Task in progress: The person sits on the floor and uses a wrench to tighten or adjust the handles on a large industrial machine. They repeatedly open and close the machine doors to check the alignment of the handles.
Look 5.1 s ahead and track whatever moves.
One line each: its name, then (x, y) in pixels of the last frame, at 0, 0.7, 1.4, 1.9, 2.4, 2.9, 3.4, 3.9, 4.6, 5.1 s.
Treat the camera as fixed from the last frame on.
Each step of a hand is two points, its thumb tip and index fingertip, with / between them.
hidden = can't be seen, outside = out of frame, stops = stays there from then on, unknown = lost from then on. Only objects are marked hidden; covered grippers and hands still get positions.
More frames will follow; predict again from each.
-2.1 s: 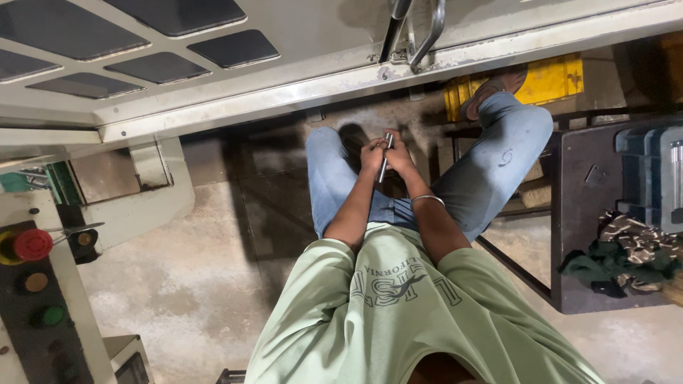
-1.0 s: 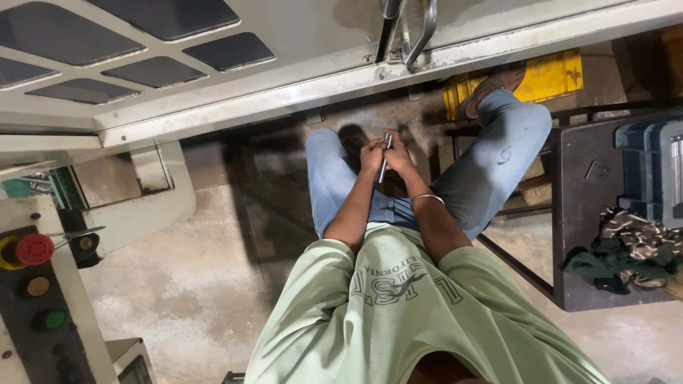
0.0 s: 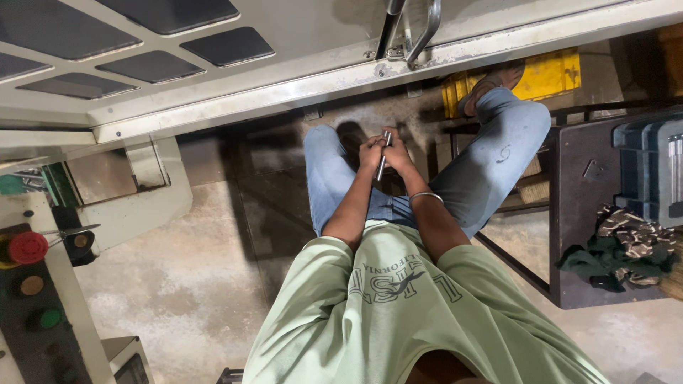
plain steel rod: (383, 156) (384, 155) (385, 155) (396, 138) (397, 146) stops
left hand: (388, 130)/(391, 126) (388, 129)/(391, 124) (389, 128)/(392, 124) (399, 142)/(396, 134) unknown
right hand: (378, 140)/(378, 116) (378, 139)/(379, 115) (378, 139)/(378, 115) (391, 124)/(400, 103) (395, 126)/(410, 104) (394, 131)/(407, 108) stops

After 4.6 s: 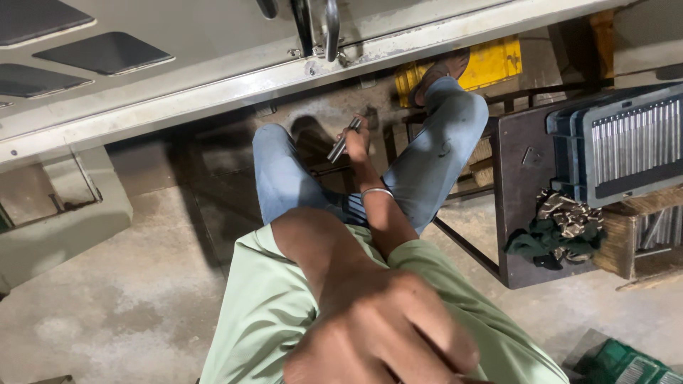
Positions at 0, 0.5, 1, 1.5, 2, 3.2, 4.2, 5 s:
left sliding machine door: (123, 48) (123, 48) (123, 48) (123, 48) (123, 48) (123, 48) outside outside
right sliding machine door: (395, 15) (395, 15) (395, 15) (395, 15) (395, 15) (395, 15) outside outside
plain steel rod: (345, 141) (347, 142) (346, 141) (351, 130) (348, 155) (280, 74) (283, 81) (429, 4)
plain steel rod: (338, 142) (340, 142) (339, 141) (342, 137) (326, 157) (210, 48) (251, 26) (72, 74)
left hand: outside outside (336, 371)/(411, 362) (331, 144)/(332, 138) (329, 133)/(328, 119) outside (249, 3)/outside (45, 37)/(30, 18)
right hand: (343, 125)/(353, 102) (343, 124)/(354, 101) (343, 124)/(354, 100) (345, 119)/(356, 94) (339, 153)/(340, 115) (272, 78)/(271, 22) (276, 58)/(294, 27) (395, 2)/outside

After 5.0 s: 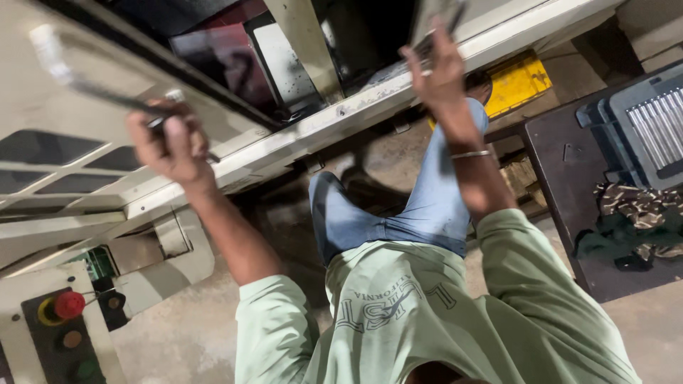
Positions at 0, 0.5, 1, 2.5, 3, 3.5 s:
left sliding machine door: (85, 133) (71, 196) outside stops
right sliding machine door: (486, 16) (491, 5) outside hidden hidden hidden
plain steel rod: (432, 45) (453, 68) (475, 92) hidden hidden hidden
plain steel rod: (184, 139) (76, 217) hidden (203, 172) (206, 171) (196, 166)
left hand: (170, 117)/(163, 108) (28, 215)/(29, 212) (146, 195)/(125, 192) (221, 154)/(212, 150) (223, 150)/(216, 149) (212, 137)/(199, 142)

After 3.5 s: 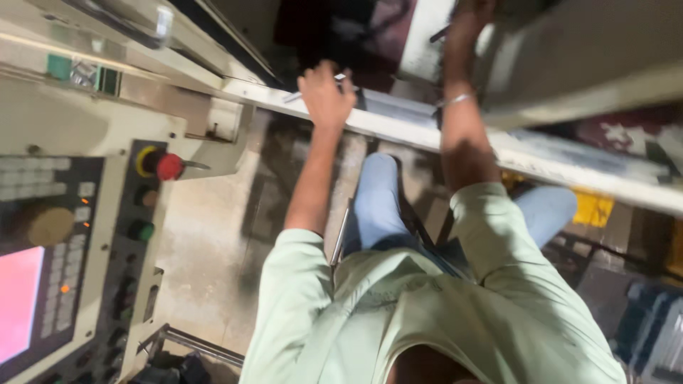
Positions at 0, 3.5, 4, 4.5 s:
machined steel shaft: hidden (550, 163) (550, 160) (564, 160)
left hand: (349, 73)/(336, 69) (541, 167)/(547, 149) (547, 160)/(546, 147) (561, 150)/(558, 144)

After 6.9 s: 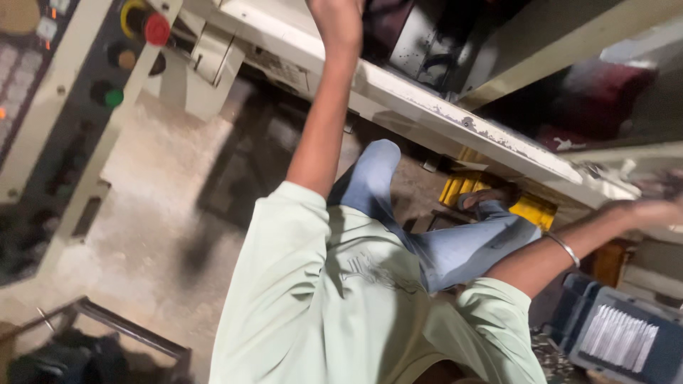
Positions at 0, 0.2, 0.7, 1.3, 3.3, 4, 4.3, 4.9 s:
left sliding machine door: hidden (334, 13) (393, 25) hidden (413, 73) (413, 73) (413, 73) hidden
right sliding machine door: (646, 171) (622, 137) (604, 120) (446, 82) (446, 82) (446, 82) hidden hidden
machined steel shaft: (362, 44) (405, 20) (494, 98) (282, 260) (477, 326) (468, 326) (475, 301) (421, 233)
machined steel shaft: hidden (620, 155) (566, 151) hidden (479, 332) (471, 333) (481, 305) (425, 242)
plain steel rod blanks: hidden hidden hidden hidden hidden hidden (470, 240) (402, 230)
right hand: outside (633, 154)/(642, 145) (553, 144)/(558, 132) (402, 211)/(388, 209) (477, 326)/(482, 318) (476, 334)/(470, 320) (485, 300)/(465, 300) (414, 230)/(416, 242)

